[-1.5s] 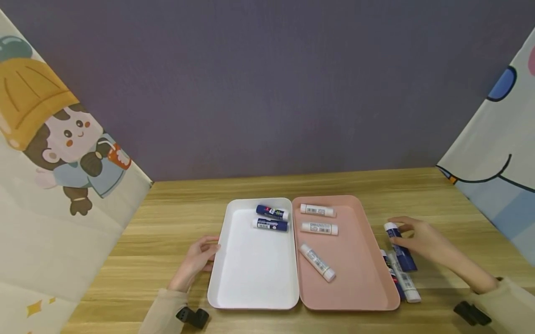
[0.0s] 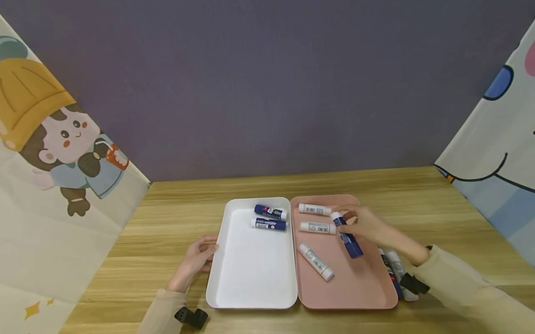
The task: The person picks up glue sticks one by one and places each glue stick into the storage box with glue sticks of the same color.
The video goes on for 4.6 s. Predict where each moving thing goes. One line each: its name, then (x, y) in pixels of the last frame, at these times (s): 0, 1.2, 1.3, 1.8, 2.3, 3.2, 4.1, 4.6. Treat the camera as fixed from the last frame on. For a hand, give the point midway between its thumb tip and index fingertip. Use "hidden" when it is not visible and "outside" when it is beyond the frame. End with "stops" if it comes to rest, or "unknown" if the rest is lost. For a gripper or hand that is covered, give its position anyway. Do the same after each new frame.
blue glue stick: (347, 236) (302, 238) (298, 238) (274, 250) (271, 257) stops
right hand: (338, 220) (291, 224) (287, 226) (272, 231) (267, 241) (268, 240) (293, 241) (319, 241)

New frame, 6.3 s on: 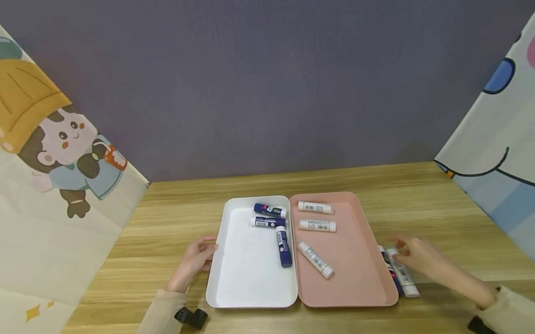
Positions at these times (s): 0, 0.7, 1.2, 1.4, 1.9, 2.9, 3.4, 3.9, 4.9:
white glue stick: (404, 274) (403, 272) (404, 272) (404, 268) (401, 254) (369, 248) (360, 253) (357, 256) (336, 265)
right hand: (395, 250) (397, 254) (398, 254) (399, 250) (395, 237) (360, 233) (350, 239) (347, 243) (367, 235)

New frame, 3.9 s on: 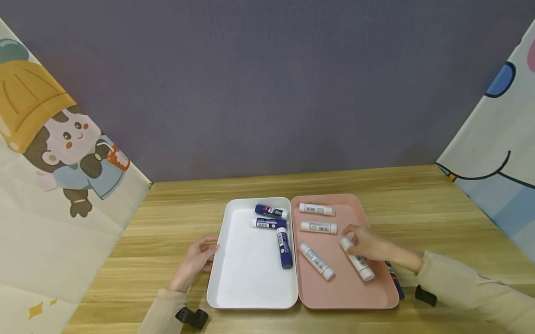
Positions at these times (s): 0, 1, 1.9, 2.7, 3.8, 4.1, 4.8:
white glue stick: (357, 259) (336, 268) stops
blue glue stick: (395, 278) (395, 278) (395, 278) (395, 278) (394, 273) (395, 274) (396, 257)
right hand: (347, 246) (367, 238) (388, 249) (391, 257) (389, 259) (392, 259) (392, 242)

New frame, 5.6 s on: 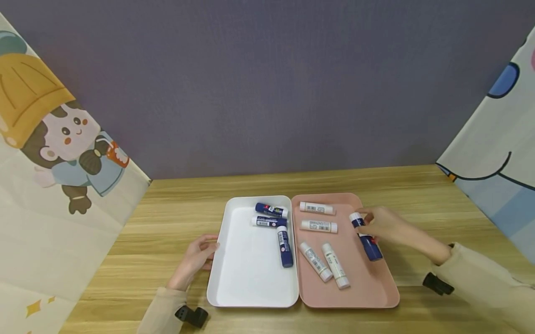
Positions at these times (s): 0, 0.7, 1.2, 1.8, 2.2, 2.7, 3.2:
blue glue stick: (366, 237) (329, 224) (302, 222) (278, 241) (270, 239) (274, 239) (274, 245)
right hand: (360, 222) (324, 216) (295, 210) (270, 232) stops

